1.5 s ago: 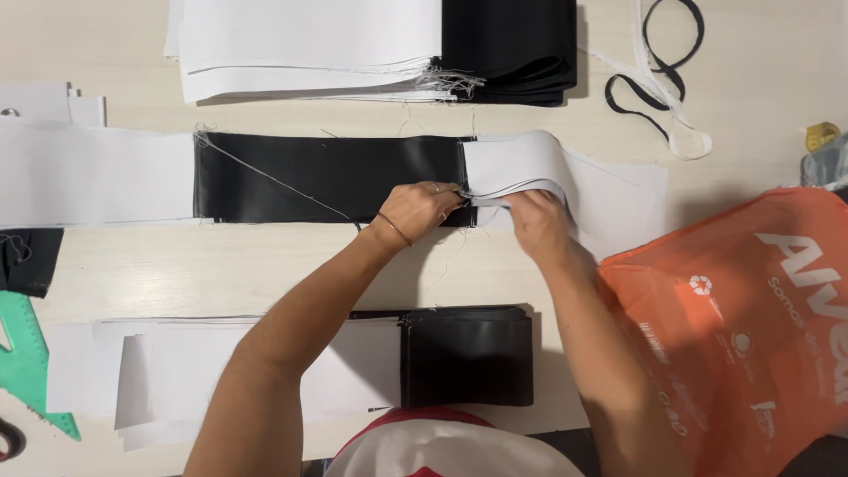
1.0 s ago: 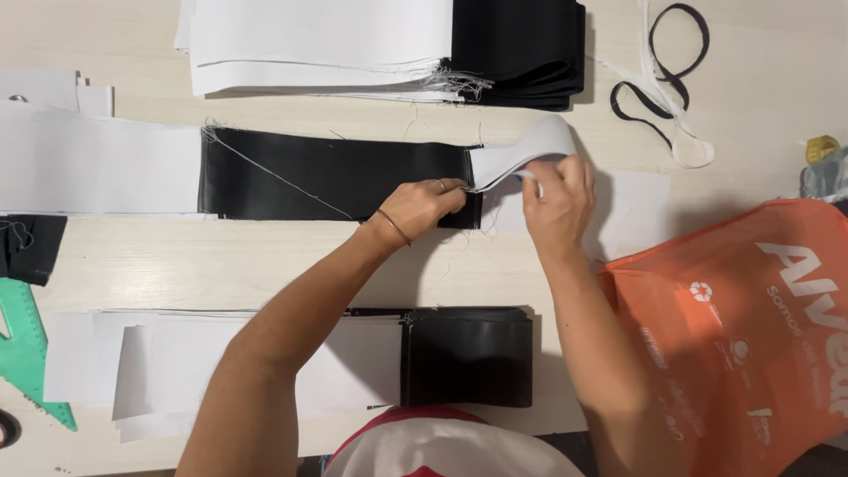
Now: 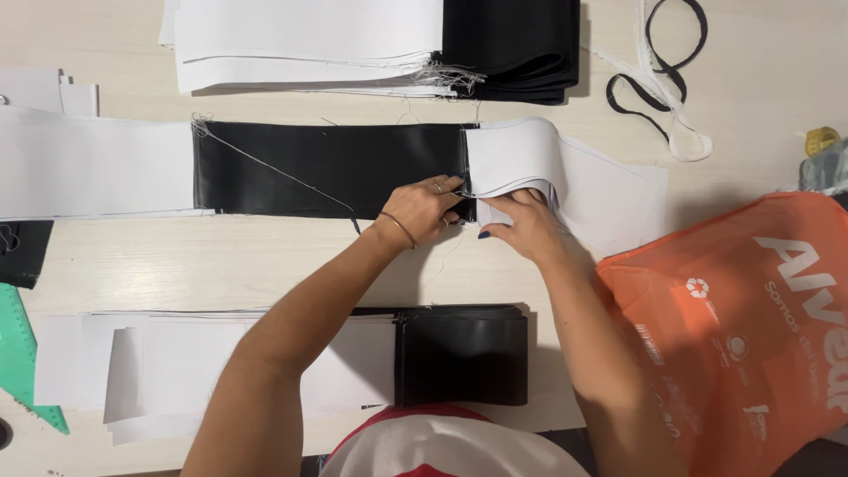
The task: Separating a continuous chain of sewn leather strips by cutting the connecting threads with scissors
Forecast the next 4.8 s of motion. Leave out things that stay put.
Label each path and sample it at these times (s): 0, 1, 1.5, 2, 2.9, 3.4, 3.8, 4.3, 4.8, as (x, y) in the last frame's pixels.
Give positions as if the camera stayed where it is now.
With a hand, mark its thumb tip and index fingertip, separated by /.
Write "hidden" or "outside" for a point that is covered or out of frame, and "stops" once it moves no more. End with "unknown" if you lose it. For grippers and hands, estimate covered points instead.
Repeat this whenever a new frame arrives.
left hand: (457, 217)/(458, 199) (461, 215)/(456, 204) (470, 211)/(466, 208) (468, 196)/(466, 190) (462, 203)/(454, 207) (470, 223)/(470, 198) (459, 196)/(455, 198) (456, 213)/(463, 197) (459, 207)/(463, 197)
right hand: (485, 231)/(484, 198) (503, 205)/(501, 204) (494, 198)/(506, 199) (513, 176)/(506, 178) (466, 233)/(478, 219) (498, 201)/(491, 201) (539, 171)/(534, 179) (481, 237)/(484, 204) (489, 198)/(489, 198)

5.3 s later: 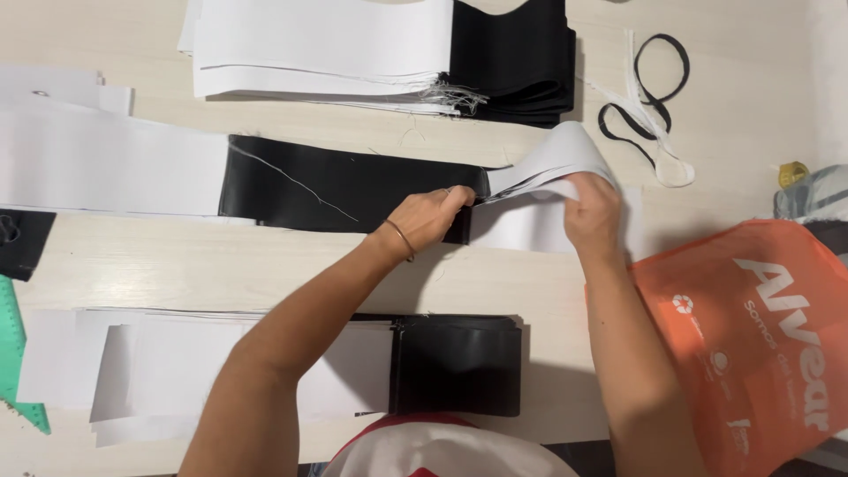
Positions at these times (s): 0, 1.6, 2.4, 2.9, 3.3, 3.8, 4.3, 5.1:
small bunch of black-and-white sewn strips: (352, 188) (447, 251) (517, 376) (522, 157) (421, 144) (439, 45) (418, 62) (418, 62)
single black-and-white sewn strip: hidden (431, 204) (431, 204) (431, 204) (431, 204) (431, 204) (422, 196) (337, 219)
left hand: (457, 210)/(464, 201) (461, 237)/(445, 241) (441, 430)/(393, 344) (395, 343)/(389, 245) (258, 234)/(256, 232) outside (318, 140)/(313, 109) (25, 203)/outside
right hand: (572, 183)/(563, 180) (596, 196)/(584, 209) (604, 449)/(586, 323) unknown

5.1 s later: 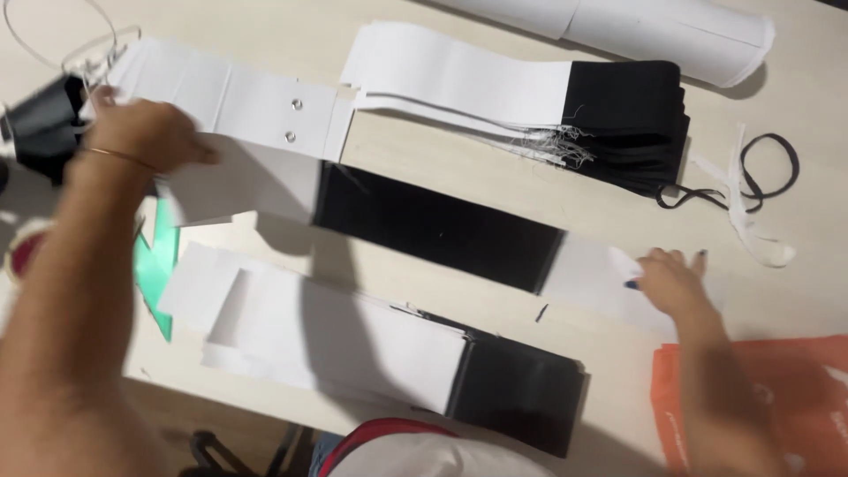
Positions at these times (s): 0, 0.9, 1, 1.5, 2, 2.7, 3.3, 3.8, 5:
single black-and-white sewn strip: (437, 228) (375, 216) stops
thick stack of black-and-white sewn strips: (517, 391) (512, 388) (516, 387) (491, 379) (508, 399) (484, 386) (349, 425) (320, 422) (304, 312)
left hand: (222, 155)/(195, 148) (396, 387)/(412, 346) (396, 388)/(412, 346) (431, 402)/(451, 366) outside/(499, 464) outside/(440, 450) outside (199, 457)/(197, 449) outside
right hand: (643, 276)/(642, 273) (538, 409)/(570, 401) (541, 405)/(567, 406) (510, 452)/(530, 435) (505, 464)/(530, 437) outside/(489, 434) (283, 467)/(272, 452) (258, 433)/(295, 351) (568, 371)/(566, 365)

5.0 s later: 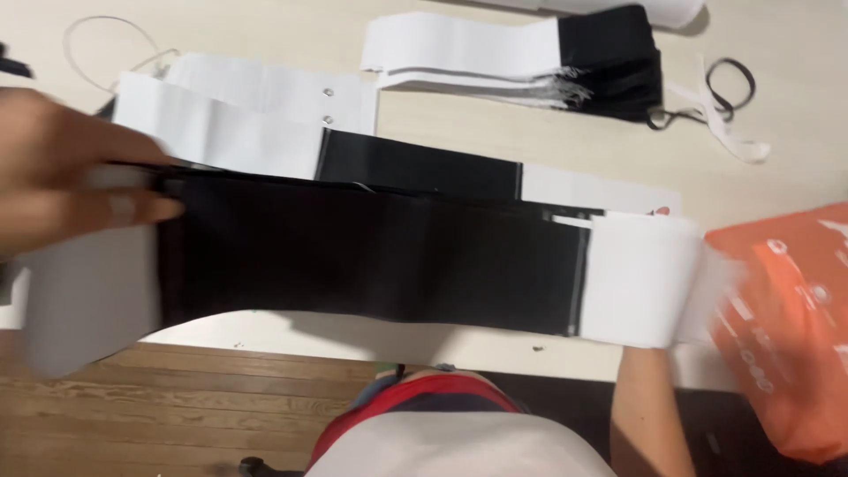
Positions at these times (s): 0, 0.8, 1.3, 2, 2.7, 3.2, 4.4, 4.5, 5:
thick stack of black-and-white sewn strips: (375, 254) (397, 286) (413, 282) stops
left hand: (164, 209)/(180, 190) (298, 238)/(292, 227) (530, 313)/(519, 263) (509, 308)/(509, 312) (502, 299)/(497, 300) (507, 301)/(503, 304) (510, 294)/(503, 299) (511, 295)/(504, 299) (507, 302)/(508, 296)
right hand: (616, 258)/(612, 257) (773, 372)/(774, 350) (543, 321)/(556, 270) (557, 319)/(553, 313) (540, 303)/(544, 285) (549, 305)/(545, 310) (547, 293)/(547, 297) (547, 293)/(542, 297) (542, 294)/(545, 277)

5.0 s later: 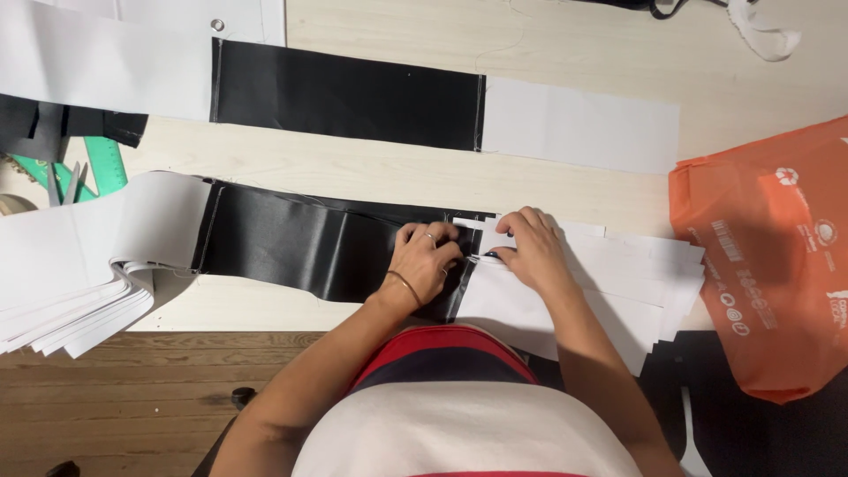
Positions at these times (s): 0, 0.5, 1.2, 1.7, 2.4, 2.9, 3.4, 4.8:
left hand: (455, 263)/(455, 257) (457, 264)/(452, 261) (429, 263)/(429, 253) (427, 260)/(427, 249) (437, 263)/(432, 259) (459, 266)/(460, 260) (459, 264)/(456, 256) (452, 269)/(462, 269)
right hand: (497, 252)/(500, 233) (498, 260)/(497, 259) (493, 267)/(477, 256) (476, 252)/(470, 217) (487, 264)/(479, 267) (505, 265)/(513, 236) (509, 263)/(515, 250) (505, 271)/(509, 265)

